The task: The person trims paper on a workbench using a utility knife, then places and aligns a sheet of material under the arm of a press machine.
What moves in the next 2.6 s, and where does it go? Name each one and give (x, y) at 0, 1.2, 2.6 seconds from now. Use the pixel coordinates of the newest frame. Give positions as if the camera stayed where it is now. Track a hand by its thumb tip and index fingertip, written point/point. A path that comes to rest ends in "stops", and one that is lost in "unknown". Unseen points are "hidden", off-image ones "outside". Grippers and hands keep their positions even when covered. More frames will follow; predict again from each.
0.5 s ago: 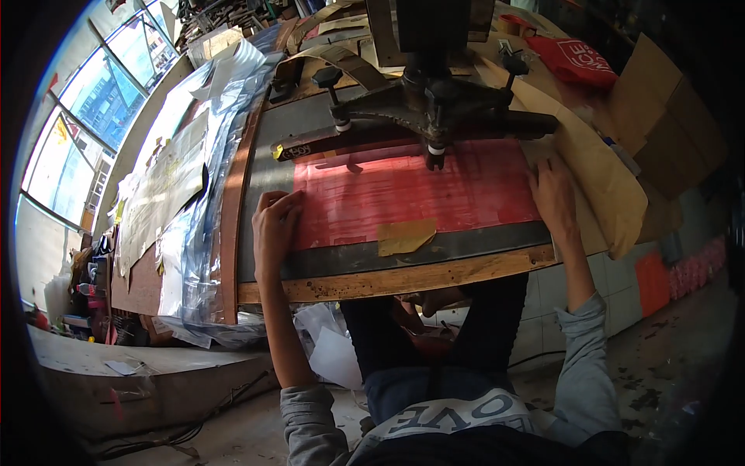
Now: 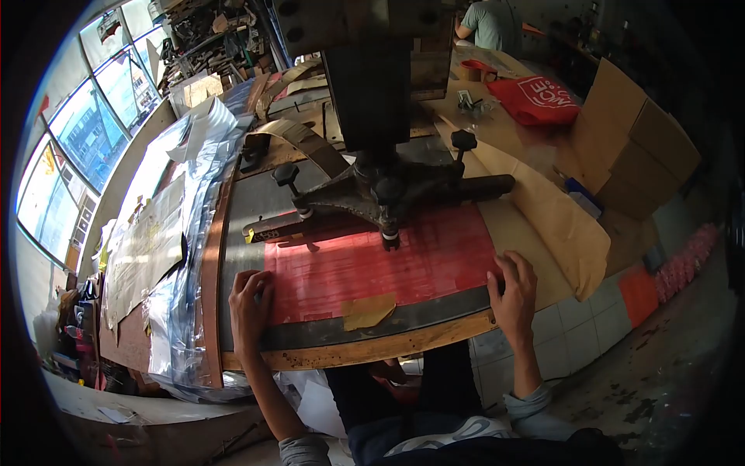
worn flat cardboard sheet: (145, 250) (145, 250) (110, 269)
left hand: (269, 286)/(266, 275) (276, 296)/(268, 302) (101, 253)/(102, 249)

